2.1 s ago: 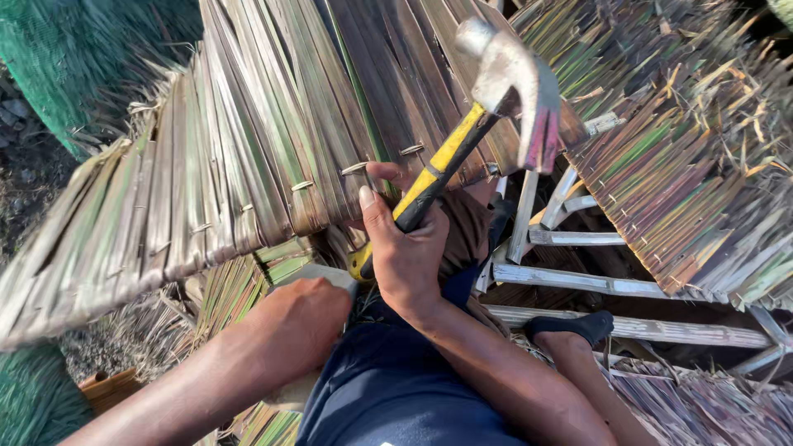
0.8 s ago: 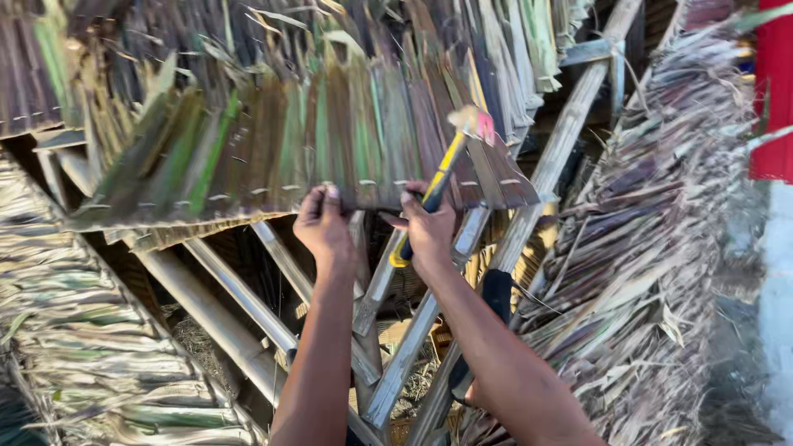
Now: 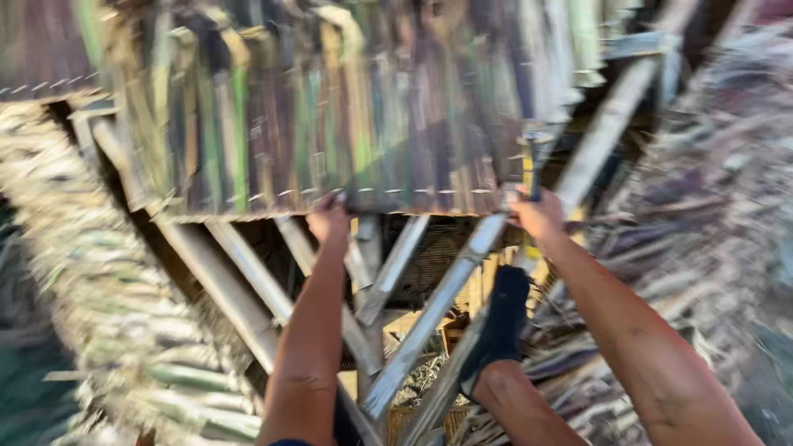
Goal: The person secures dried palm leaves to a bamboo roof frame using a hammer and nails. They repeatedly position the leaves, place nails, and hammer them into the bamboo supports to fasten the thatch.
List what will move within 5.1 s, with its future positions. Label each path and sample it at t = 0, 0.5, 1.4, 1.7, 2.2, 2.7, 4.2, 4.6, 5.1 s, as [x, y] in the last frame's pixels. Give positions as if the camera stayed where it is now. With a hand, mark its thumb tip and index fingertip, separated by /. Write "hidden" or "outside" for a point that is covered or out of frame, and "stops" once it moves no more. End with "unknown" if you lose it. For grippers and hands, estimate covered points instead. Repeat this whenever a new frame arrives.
yellow and black claw hammer: [530, 180] [470, 183] [498, 246] [488, 254] [505, 240] [500, 254] [501, 256] [498, 255] [494, 247]
brown-purple palm thatch panel: [335, 130] [270, 168] [293, 162] [295, 163] [294, 165] [297, 165] [306, 158] stops
left hand: [341, 197]/[333, 196] [285, 246]/[282, 242] [451, 222]/[451, 216] [450, 223]/[453, 217] [449, 226]/[450, 222] [421, 220]/[422, 217] [433, 212]/[451, 225] [441, 212]/[467, 251] [441, 212]/[464, 252]
right hand: [509, 204]/[513, 190] [449, 200]/[461, 200] [510, 286]/[517, 296] [502, 289]/[506, 302] [503, 275]/[511, 291] [505, 281]/[517, 297] [506, 285]/[520, 298] [504, 283]/[518, 293] [503, 275]/[513, 291]

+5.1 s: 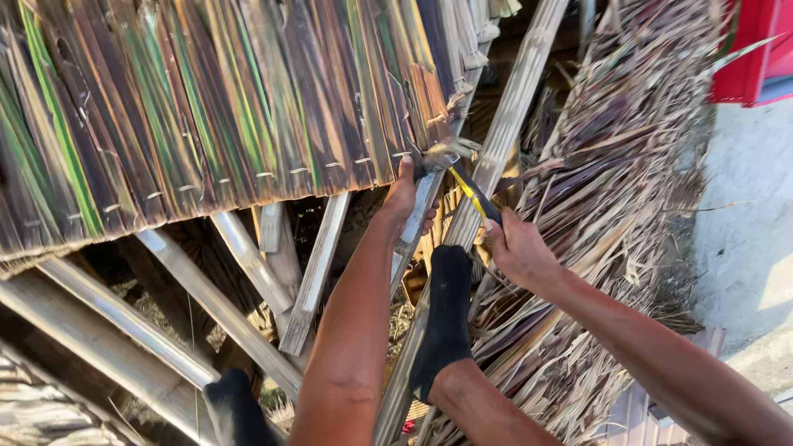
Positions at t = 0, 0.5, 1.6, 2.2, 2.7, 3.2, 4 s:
yellow and black claw hammer: [471, 190] [463, 193] [443, 246] outside outside [575, 307] [393, 139]
brown-purple palm thatch panel: [229, 105] [216, 107] [305, 175] stops
left hand: [405, 158]/[435, 199] [402, 163]/[432, 196] [345, 286]/[335, 282] outside outside outside [283, 176]/[280, 174]
right hand: [484, 219]/[495, 234] [471, 217]/[483, 231] [483, 270]/[496, 285] outside outside [611, 373]/[646, 336] [397, 161]/[414, 173]

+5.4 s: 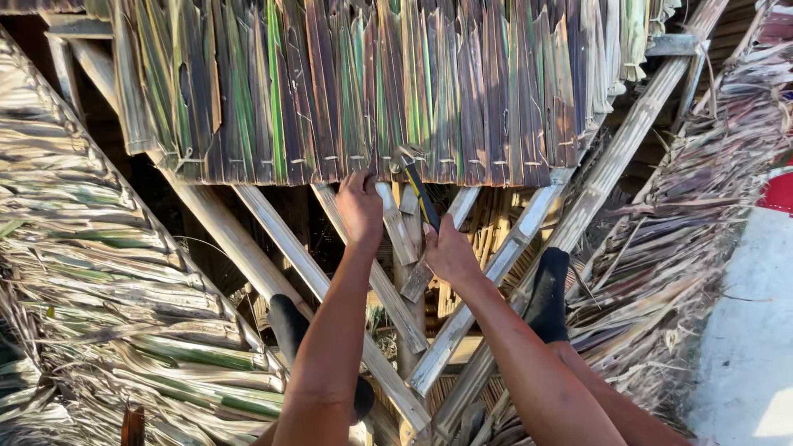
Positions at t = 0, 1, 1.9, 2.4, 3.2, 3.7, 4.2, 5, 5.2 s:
yellow and black claw hammer: [425, 204] [427, 200] [425, 202] [434, 207] [407, 207] [417, 197] [407, 217] outside outside
brown-purple palm thatch panel: [372, 99] [357, 92] [368, 91] [366, 95] [369, 85] [361, 98] [370, 92] stops
left hand: [367, 177]/[367, 171] [378, 172]/[380, 169] [355, 163]/[354, 164] [352, 189]/[349, 179] [350, 201]/[352, 171] [357, 156]/[352, 162] [335, 199]/[338, 193] outside outside
right hand: [426, 226]/[441, 228] [424, 234]/[434, 233] [425, 232]/[436, 240] [422, 231]/[426, 236] [420, 240]/[432, 240] [420, 232]/[427, 229] [409, 263]/[420, 264] outside outside

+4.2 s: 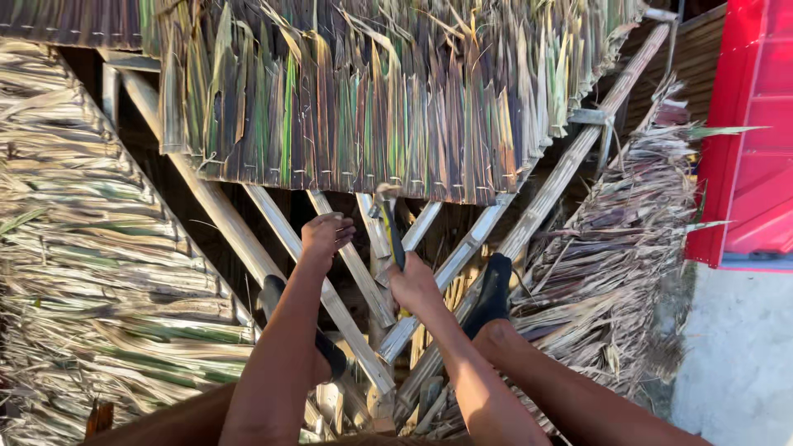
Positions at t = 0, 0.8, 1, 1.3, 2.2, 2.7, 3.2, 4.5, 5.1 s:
yellow and black claw hammer: [393, 235] outside outside outside [358, 230] [341, 202] [326, 200] [338, 202] [333, 199]
brown-purple palm thatch panel: [359, 134] [359, 134] [359, 134] [359, 134] [359, 134] [379, 140] [378, 148] [376, 137] [379, 141]
left hand: [336, 221]/[339, 217] outside outside outside [274, 211]/[273, 209] [295, 189]/[294, 184] [293, 190]/[294, 187] [265, 173]/[264, 177] [300, 183]/[306, 203]
right hand: [390, 269]/[398, 274] outside outside outside [362, 246]/[375, 262] [346, 220]/[356, 231] [332, 219]/[340, 227] [345, 219]/[358, 232] [331, 221]/[341, 228]

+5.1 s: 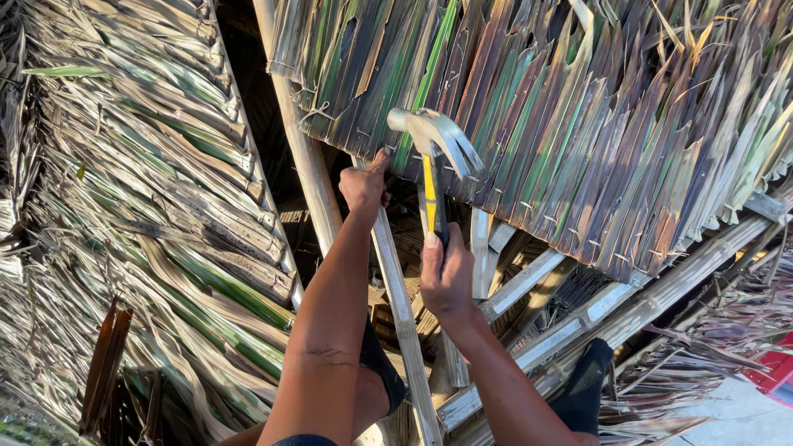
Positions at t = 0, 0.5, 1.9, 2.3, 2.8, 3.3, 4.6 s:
yellow and black claw hammer: [432, 198] [391, 193] [528, 374] [523, 410] [504, 406] [510, 400] [419, 262]
brown-purple palm thatch panel: [502, 130] [497, 128] [538, 137] stops
left hand: [385, 152]/[383, 178] [385, 149]/[381, 181] [426, 265]/[413, 229] [445, 307]/[439, 272] [439, 303]/[439, 268] [440, 303]/[441, 273] [441, 321]/[444, 280]
right hand: [424, 228]/[429, 235] [403, 219]/[414, 228] [527, 401]/[531, 389] [535, 436]/[532, 408] [533, 436]/[534, 413] [534, 423]/[539, 408] [408, 305]/[434, 303]

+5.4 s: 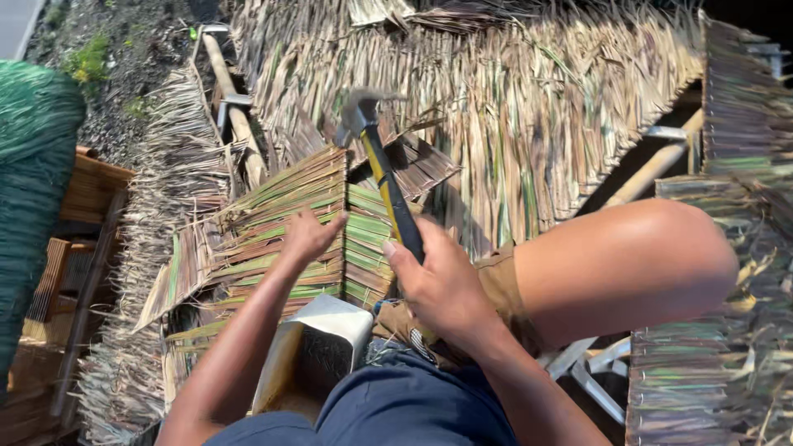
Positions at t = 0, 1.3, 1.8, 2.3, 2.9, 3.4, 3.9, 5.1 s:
yellow and black claw hammer: [393, 198] outside outside outside outside outside [669, 423] [665, 409]
green palm thatch panel: [273, 242] [722, 84] outside outside outside outside [728, 342] [673, 360]
left hand: [343, 215]/[305, 207] [748, 198]/outside outside outside [739, 341]/[784, 370] [744, 342]/[766, 358] [639, 316]/[659, 334] [599, 341]/[600, 362]
right hand: [390, 250]/[398, 249] outside outside outside outside outside [663, 411]/[664, 417] [655, 417]/[656, 424]

